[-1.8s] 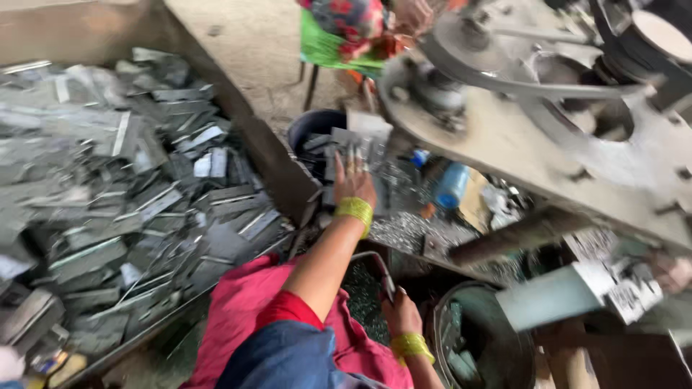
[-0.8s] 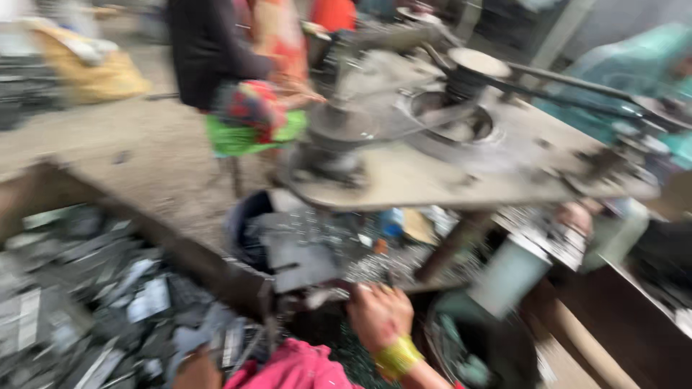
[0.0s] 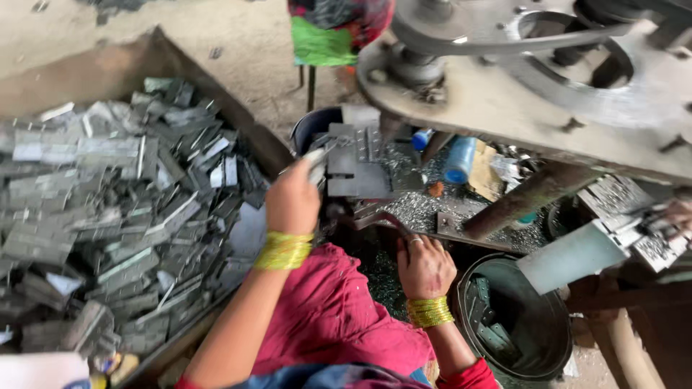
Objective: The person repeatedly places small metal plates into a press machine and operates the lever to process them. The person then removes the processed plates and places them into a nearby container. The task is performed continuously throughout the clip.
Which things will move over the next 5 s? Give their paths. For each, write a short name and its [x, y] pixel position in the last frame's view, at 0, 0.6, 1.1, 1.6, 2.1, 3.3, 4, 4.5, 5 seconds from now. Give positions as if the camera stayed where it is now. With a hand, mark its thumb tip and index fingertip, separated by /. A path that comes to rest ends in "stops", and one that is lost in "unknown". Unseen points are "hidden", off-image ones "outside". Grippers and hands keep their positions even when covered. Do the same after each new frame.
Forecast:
red curved lever handle: [391, 221] [402, 237] [400, 253] [397, 252] [400, 252] [405, 249] [408, 229] [401, 222] [402, 251]
steel hinge plate: [317, 162] [376, 178] [365, 168] [370, 134] [371, 118] hidden hidden hidden hidden
steel hinge plate: hidden hidden hidden hidden hidden hidden [387, 156] [373, 155] [373, 165]
left hand: [306, 187]/[315, 168] [387, 202]/[384, 186] [376, 191]/[371, 189] [375, 183]/[368, 171] [376, 176]/[372, 169] [373, 163]/[375, 138] [400, 170]/[396, 170] [380, 184]/[373, 177] [377, 191]/[371, 184]
right hand: [401, 243]/[408, 240] [402, 250]/[413, 243] [405, 269]/[410, 265] [404, 271]/[416, 269] [406, 275]/[417, 275] [411, 266]/[424, 266] [419, 219]/[440, 195] [409, 223]/[426, 203] [406, 277]/[419, 272]

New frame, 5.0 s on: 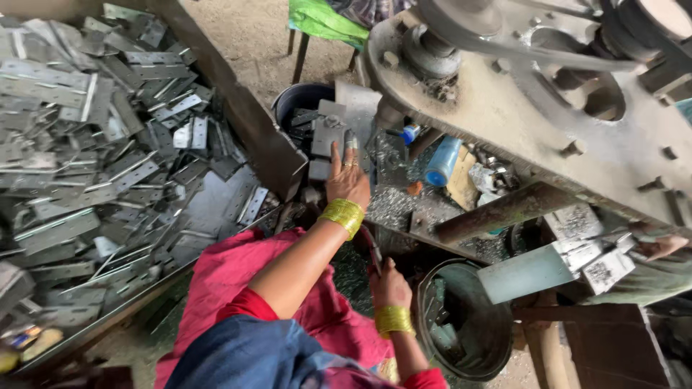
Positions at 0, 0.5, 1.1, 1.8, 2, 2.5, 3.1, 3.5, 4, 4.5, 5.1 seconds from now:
red curved lever handle: [370, 244] [367, 244] [380, 237] [372, 243] [378, 240] [375, 236] [375, 209] [375, 210] [363, 211] [360, 209] [367, 211]
steel hinge plate: [357, 153] [353, 155] [359, 133] [356, 125] [354, 124] [351, 130] hidden hidden hidden hidden hidden
left hand: [357, 181]/[351, 172] [363, 182]/[353, 174] [354, 166]/[352, 161] [352, 147]/[356, 128] [353, 154]/[353, 143] [359, 164]/[360, 148] [266, 202]/[242, 184] [255, 207]/[226, 188] [236, 204]/[222, 185] [234, 201]/[221, 181] [217, 207]/[213, 207]
right hand: [370, 271]/[384, 268] [369, 270]/[379, 272] [380, 260]/[392, 259] [372, 266]/[383, 268] [379, 258]/[391, 258] [375, 265]/[388, 266] [401, 210]/[413, 212] [398, 215]/[411, 215] [370, 226]/[382, 220] [367, 222]/[379, 221] [373, 222]/[384, 218]

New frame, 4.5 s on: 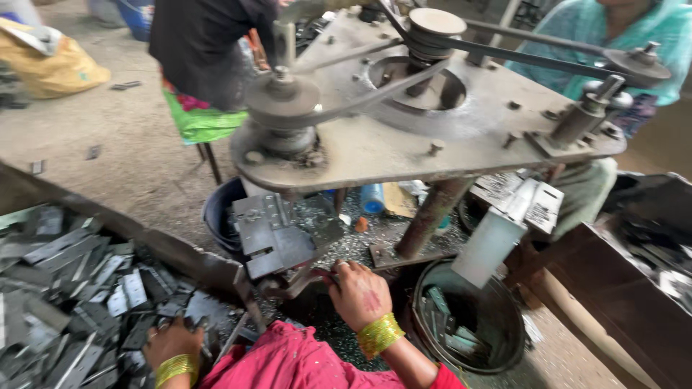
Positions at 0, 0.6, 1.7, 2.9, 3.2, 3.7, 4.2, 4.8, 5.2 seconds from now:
red curved lever handle: [317, 274] [324, 272] [340, 281] [348, 295] [347, 295] [347, 298] [335, 274] stops
steel hinge plate: hidden [195, 350] [288, 224] [276, 187] [274, 182] [267, 175] hidden hidden hidden
steel hinge plate: hidden hidden hidden hidden hidden hidden [312, 247] [294, 238] [302, 240]
left hand: [206, 328]/[185, 316] [191, 345]/[187, 346] [323, 251]/[306, 254] [298, 244]/[293, 235] [295, 234]/[289, 226] [296, 224]/[287, 215] [307, 268]/[304, 251] [305, 255]/[294, 239] [307, 256]/[298, 248]
right hand: [329, 283]/[340, 276] [335, 279]/[343, 269] [345, 286]/[351, 273] [362, 318]/[373, 310] [360, 314]/[371, 306] [361, 322]/[371, 313] [351, 272]/[359, 251] [348, 274]/[354, 261] [340, 283]/[349, 268]

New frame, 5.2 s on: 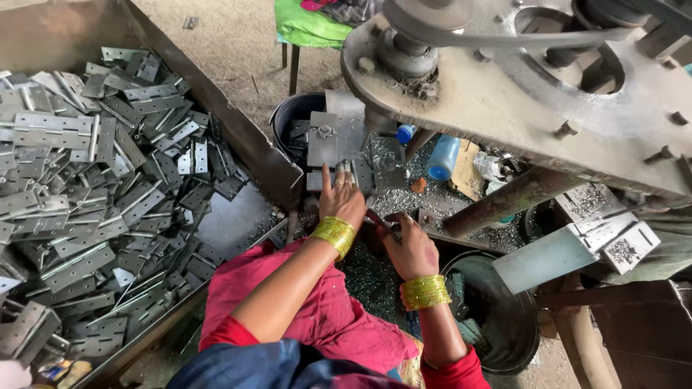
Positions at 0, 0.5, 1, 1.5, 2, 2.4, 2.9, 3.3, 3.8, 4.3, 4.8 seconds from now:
red curved lever handle: [377, 220] [395, 244] [398, 247] [392, 245] [397, 247] [402, 227] [410, 230] [394, 217] [382, 217] [397, 239] [396, 230]
steel hinge plate: [357, 176] [364, 150] [367, 142] [364, 138] [362, 125] hidden hidden hidden hidden hidden hidden
steel hinge plate: hidden hidden hidden hidden hidden hidden [236, 161] [260, 205] [307, 171] [361, 171] [355, 136]
left hand: [356, 193]/[350, 182] [377, 178]/[371, 181] [377, 173]/[368, 174] [363, 167]/[361, 157] [367, 154]/[364, 137] [277, 216]/[277, 206] [264, 186]/[259, 181] [274, 214]/[271, 209] [310, 184]/[318, 164] [377, 194]/[372, 172] [376, 185]/[364, 180]
right hand: [380, 230]/[393, 220] [393, 269]/[405, 268] [392, 270]/[405, 269] [393, 269]/[407, 269] [393, 269]/[407, 269] [422, 254]/[434, 247] [431, 253]/[440, 243] [412, 243]/[426, 236] [396, 247]/[406, 240] [394, 255]/[410, 231] [394, 252]/[410, 243]

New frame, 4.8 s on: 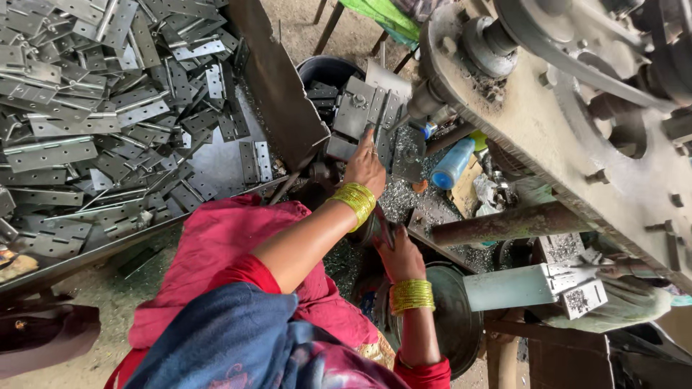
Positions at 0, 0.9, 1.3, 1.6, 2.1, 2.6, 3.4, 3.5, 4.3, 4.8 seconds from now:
red curved lever handle: [383, 221] [385, 216] [382, 224] [371, 232] [384, 204] [385, 210] [383, 208] [383, 209] [368, 231] [366, 233]
steel hinge plate: [381, 117] [390, 99] [389, 92] [387, 76] [383, 75] [383, 75] [383, 75] [383, 75] hidden hidden
steel hinge plate: hidden hidden hidden hidden [362, 163] [379, 142] [371, 143] [371, 142] [374, 130] [376, 118]
left hand: [380, 172]/[369, 164] [378, 153]/[370, 149] [372, 148]/[373, 140] [379, 142]/[374, 134] [374, 172]/[375, 164] [382, 156]/[377, 149] [366, 180]/[357, 176] [372, 174]/[364, 165] [374, 154]/[373, 142] [367, 153]/[369, 141]
right hand: [375, 242]/[391, 238] [383, 245]/[392, 244] [382, 247]/[395, 248] [362, 257]/[373, 261] [403, 212]/[422, 205] [402, 217]/[414, 212] [386, 216]/[399, 213] [386, 218]/[398, 214] [367, 250]/[380, 249] [365, 254]/[377, 254]

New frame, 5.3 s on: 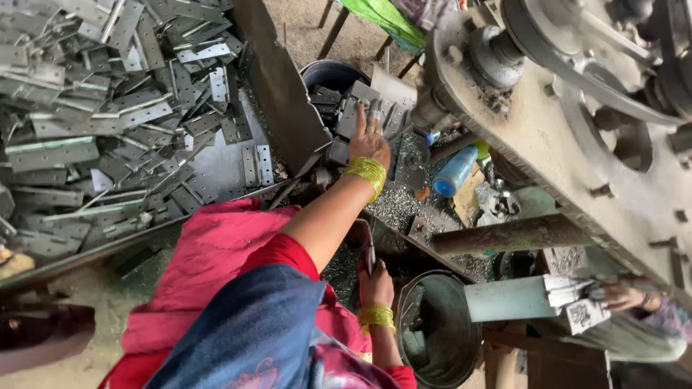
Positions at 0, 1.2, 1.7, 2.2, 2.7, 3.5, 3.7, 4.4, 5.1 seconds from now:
red curved lever handle: [368, 238] [382, 202] [385, 205] [380, 203] [380, 204] [364, 237] [368, 234] [372, 230] [362, 236]
steel hinge plate: [256, 165] [249, 172] [223, 175] [278, 189] [371, 155] [381, 131] [385, 115] [392, 97] [393, 89]
left hand: [373, 151]/[373, 143] [238, 171]/[259, 158] [232, 180]/[234, 179] [265, 176]/[270, 168] [366, 174]/[362, 164] [373, 174]/[362, 175] [371, 171]/[362, 173] [377, 155]/[376, 142] [371, 147]/[370, 142]
right hand: [363, 263]/[375, 265] [406, 208]/[417, 210] [404, 207]/[414, 212] [396, 211]/[405, 213] [395, 212]/[405, 212] [359, 258]/[374, 257] [365, 255]/[377, 255] [370, 251]/[384, 252] [358, 262]/[369, 262]

